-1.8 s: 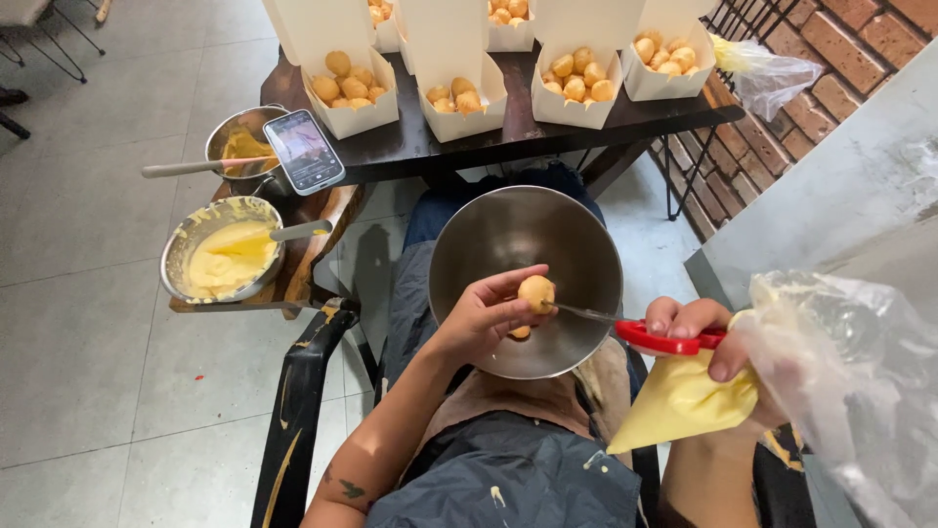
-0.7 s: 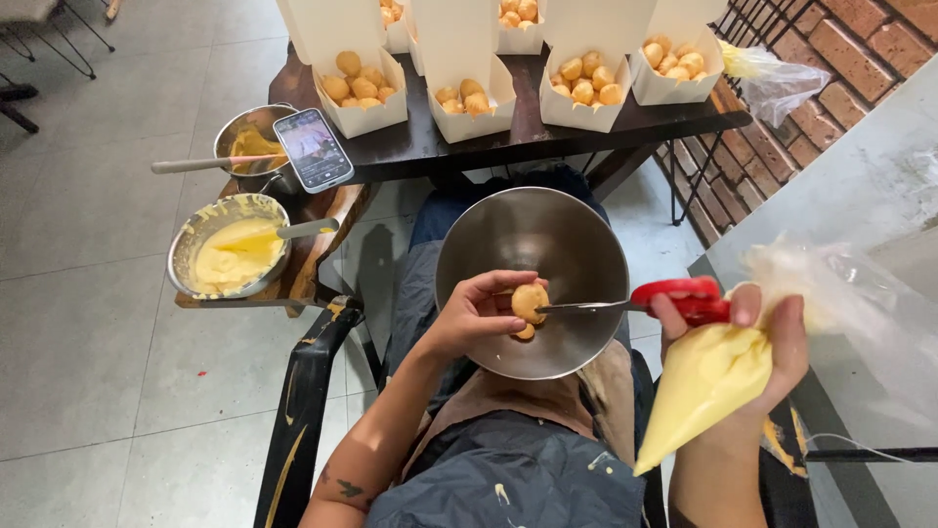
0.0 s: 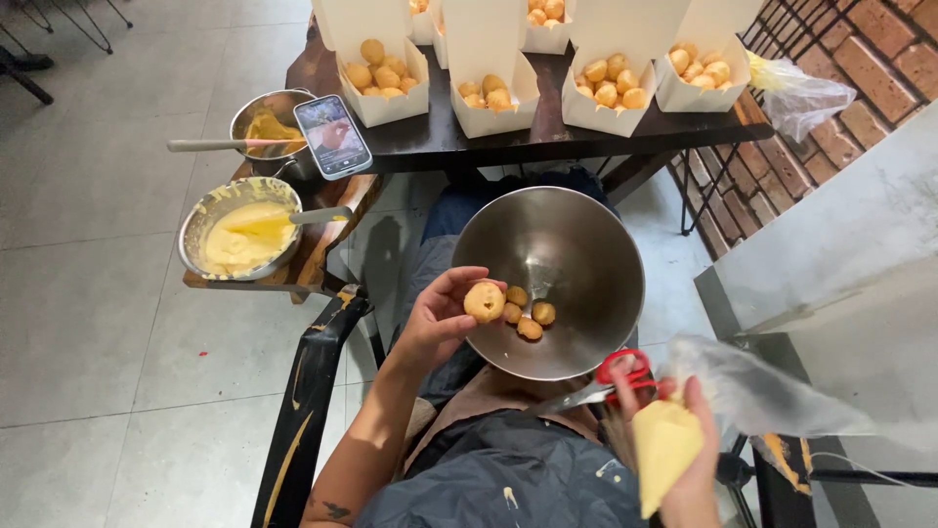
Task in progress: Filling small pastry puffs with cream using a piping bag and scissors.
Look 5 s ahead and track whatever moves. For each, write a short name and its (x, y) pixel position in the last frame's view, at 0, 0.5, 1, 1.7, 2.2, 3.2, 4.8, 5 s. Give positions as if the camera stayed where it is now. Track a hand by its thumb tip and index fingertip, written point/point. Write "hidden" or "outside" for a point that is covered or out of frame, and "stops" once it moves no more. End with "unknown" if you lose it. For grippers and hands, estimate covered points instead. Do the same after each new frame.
red-handled scissors: (601, 390) (560, 400) stops
piping bag of yellow cream: (667, 443) (688, 445) (688, 338) (659, 347) (658, 351) hidden hidden hidden
small golden pastry puff: (484, 302) (507, 312) (538, 340) (551, 352) (553, 354) (204, 123) (284, 276) (292, 247)
left hand: (471, 322)/(484, 270) (498, 335)/(502, 286) (541, 372)/(532, 317) (558, 381)/(543, 330) (559, 383)/(546, 332) (229, 143)/(175, 124) (282, 286)/(272, 261) (300, 254)/(272, 236)
right hand: (695, 380)/(670, 389) (739, 383)/(710, 393) (829, 334)/(765, 325) (789, 331)/(726, 345) (795, 325)/(725, 355) unknown

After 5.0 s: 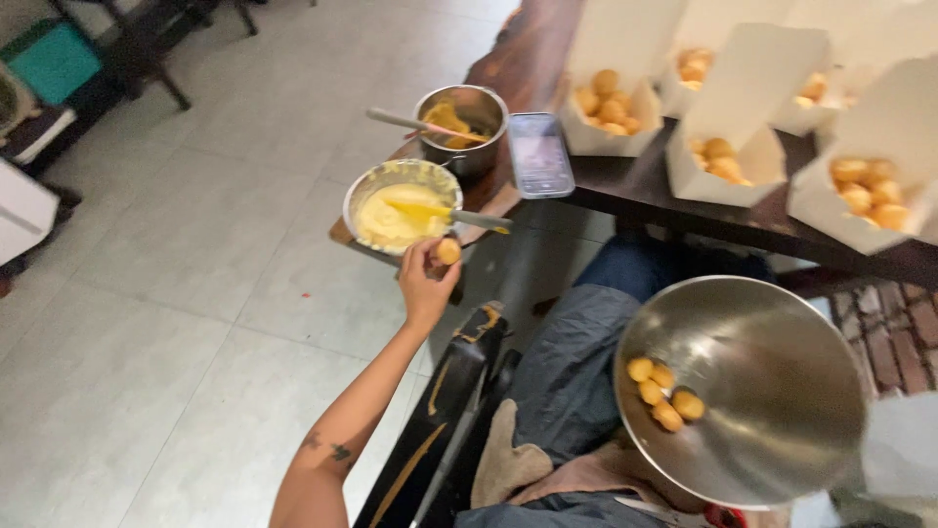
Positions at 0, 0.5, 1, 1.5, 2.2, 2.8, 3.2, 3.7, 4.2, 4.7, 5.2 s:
red-handled scissors: (718, 516) (718, 516) (718, 516) (718, 516) (701, 506) (720, 509) (929, 433) (935, 460) outside outside outside
small golden pastry puff: (447, 251) (723, 158) (711, 165) stops
small golden pastry puff: hidden hidden hidden hidden hidden hidden hidden hidden (631, 373) (783, 398) (780, 419)
large steel mixing bowl: (740, 392) (740, 392) (740, 392) (719, 379) (720, 370) stops
left hand: (460, 264)/(444, 240) (741, 182)/(733, 127) (689, 260)/(692, 246) (669, 282)/(697, 266) (644, 498)/(638, 490) (657, 501)/(645, 491) (792, 430)/(799, 442) (665, 361)/(673, 352) (640, 380)/(641, 370) (766, 408)/(787, 377) (768, 433)/(789, 398)

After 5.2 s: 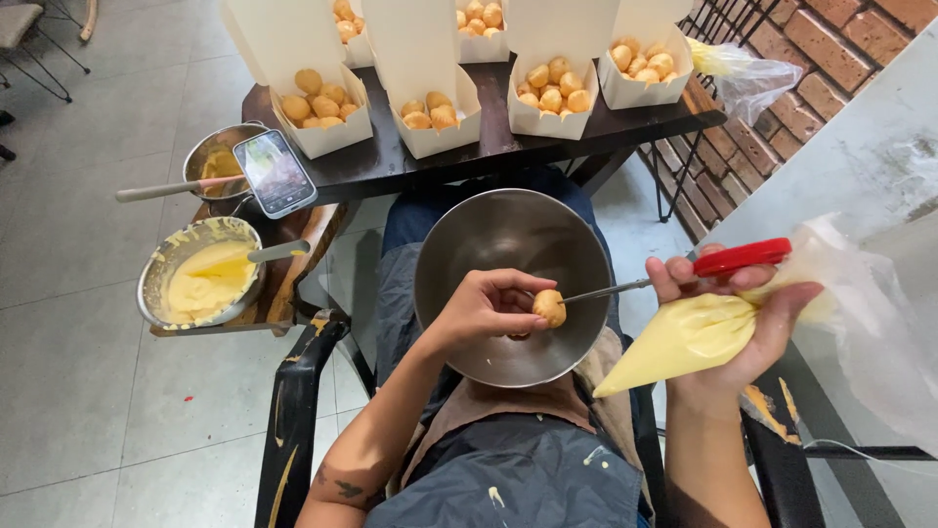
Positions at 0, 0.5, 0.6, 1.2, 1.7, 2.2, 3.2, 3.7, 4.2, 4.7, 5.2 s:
red-handled scissors: (677, 273) (659, 271) (664, 272) (650, 267) (627, 285) (530, 318) (543, 406) stops
piping bag of yellow cream: (692, 336) (666, 331) (671, 331) (659, 330) (642, 339) (598, 387) (648, 328) (617, 334) (606, 346) (604, 345) (662, 329)
small golden pastry puff: (548, 308) (557, 298) (559, 305) (540, 301) (507, 300) (490, 318) (519, 361) (534, 372) (537, 376) (537, 374) (516, 358)
left hand: (540, 325)/(552, 287) (566, 323)/(562, 296) (568, 330)/(549, 271) (550, 317)/(540, 292) (510, 317)/(497, 272) (473, 304)/(497, 296) (493, 340)/(527, 337) (511, 352)/(544, 344) (515, 358)/(548, 346) (516, 358)/(547, 345) (490, 350)/(512, 323)
right hand: (817, 297)/(735, 289) (791, 290)/(722, 272) (792, 287)/(724, 272) (776, 284)/(717, 238) (728, 279)/(672, 268) (641, 294)/(597, 304) (794, 303)/(718, 308) (733, 301)/(680, 315) (724, 294)/(675, 328) (721, 294)/(674, 326) (823, 301)/(739, 311)

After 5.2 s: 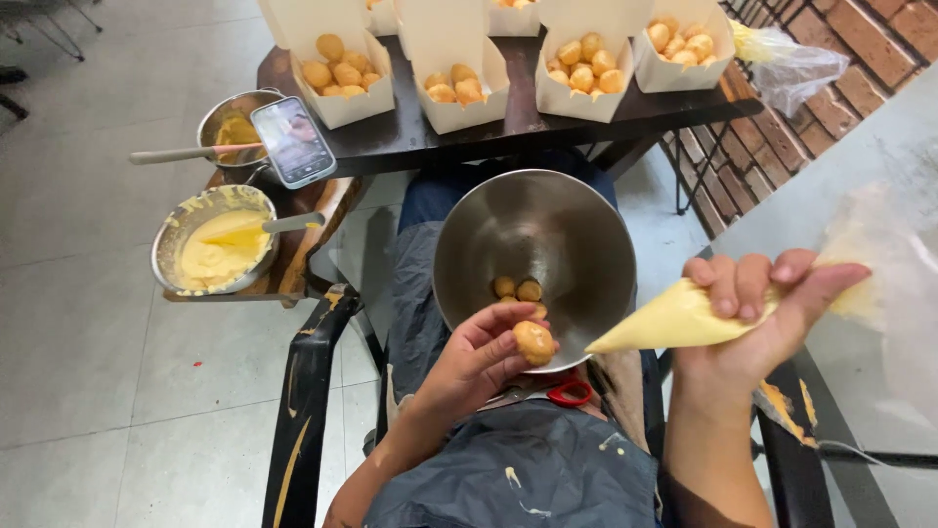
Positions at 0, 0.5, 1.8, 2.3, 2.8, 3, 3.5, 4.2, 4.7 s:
piping bag of yellow cream: (686, 318) (716, 315) (745, 330) (737, 328) (740, 331) (739, 330) (752, 331) (751, 329) (745, 338)
small golden pastry puff: (533, 342) (373, 138) hidden hidden hidden hidden hidden hidden hidden
small golden pastry puff: hidden hidden hidden hidden (565, 319) (538, 311) hidden hidden hidden
left hand: (507, 332)/(530, 306) (376, 149)/(351, 124) (518, 318)/(531, 311) (526, 348)/(519, 336) (571, 325)/(582, 309) (552, 327)/(556, 281) (499, 394)/(495, 391) (506, 398)/(500, 390) (494, 405)/(495, 401)
right hand: (861, 296)/(770, 303) (822, 281)/(792, 304) (893, 305)/(824, 318) (879, 298)/(812, 310) (874, 300)/(814, 313) (871, 297)/(813, 312) (876, 304)/(816, 318) (876, 302)/(818, 316) (850, 289)/(803, 306)

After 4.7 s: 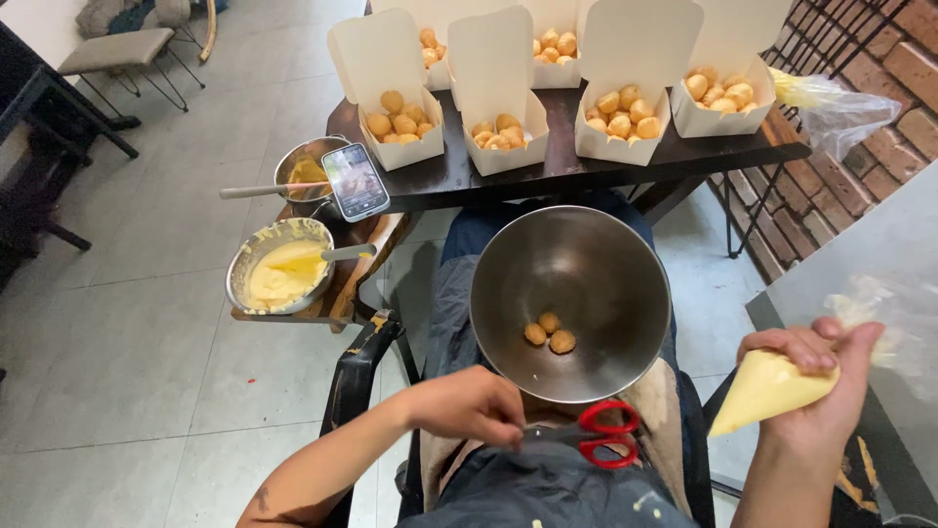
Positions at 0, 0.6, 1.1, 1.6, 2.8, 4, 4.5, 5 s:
red-handled scissors: (572, 434) (652, 341) (730, 325) (723, 320) (699, 311) (640, 383) (622, 412) (601, 434)
piping bag of yellow cream: (774, 386) (709, 394) (757, 373) (742, 373) (709, 362) (678, 430) (674, 476) (701, 506)
small golden pastry puff: hidden hidden (581, 350) (591, 368) (594, 359) hidden (592, 394) (584, 364)
left hand: (511, 435)/(513, 431) (617, 375)/(620, 365) (576, 365)/(600, 321) (585, 374)/(606, 348) (602, 389)/(606, 328) outside (584, 430)/(609, 364) (578, 398)/(598, 336)
right hand: (886, 340)/(834, 355) (794, 310)/(731, 313) (908, 328)/(839, 312) (902, 340)/(824, 313) (863, 325)/(793, 281) (749, 369)/(698, 336) (716, 405)/(664, 383) (734, 437)/(681, 439)

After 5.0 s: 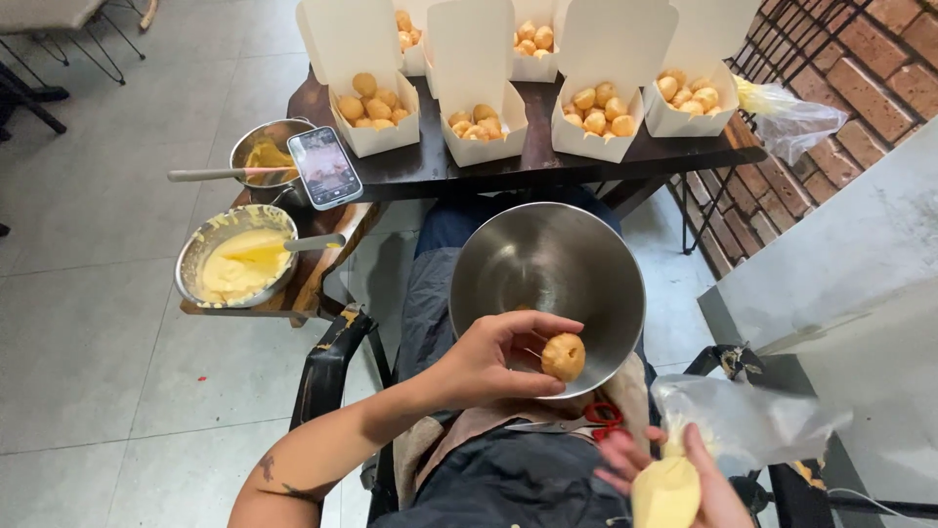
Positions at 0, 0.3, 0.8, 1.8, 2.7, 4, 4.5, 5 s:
piping bag of yellow cream: (667, 491) (743, 400) (668, 346) (637, 356) (700, 328) hidden hidden (827, 381)
small golden pastry puff: (563, 356) (562, 363) (569, 376) (570, 381) (545, 348) hidden (270, 293) (485, 98)
left hand: (557, 389)/(577, 329) (558, 395)/(580, 335) (563, 406)/(586, 349) (564, 409)/(588, 352) (534, 374)/(552, 319) (255, 318)/(244, 302) (285, 296)/(254, 288) (494, 119)/(475, 85)
right hand: (698, 425)/(649, 428) (859, 364)/(804, 372) (844, 327)/(761, 334) (768, 308)/(714, 340) (884, 302)/(803, 308) unknown

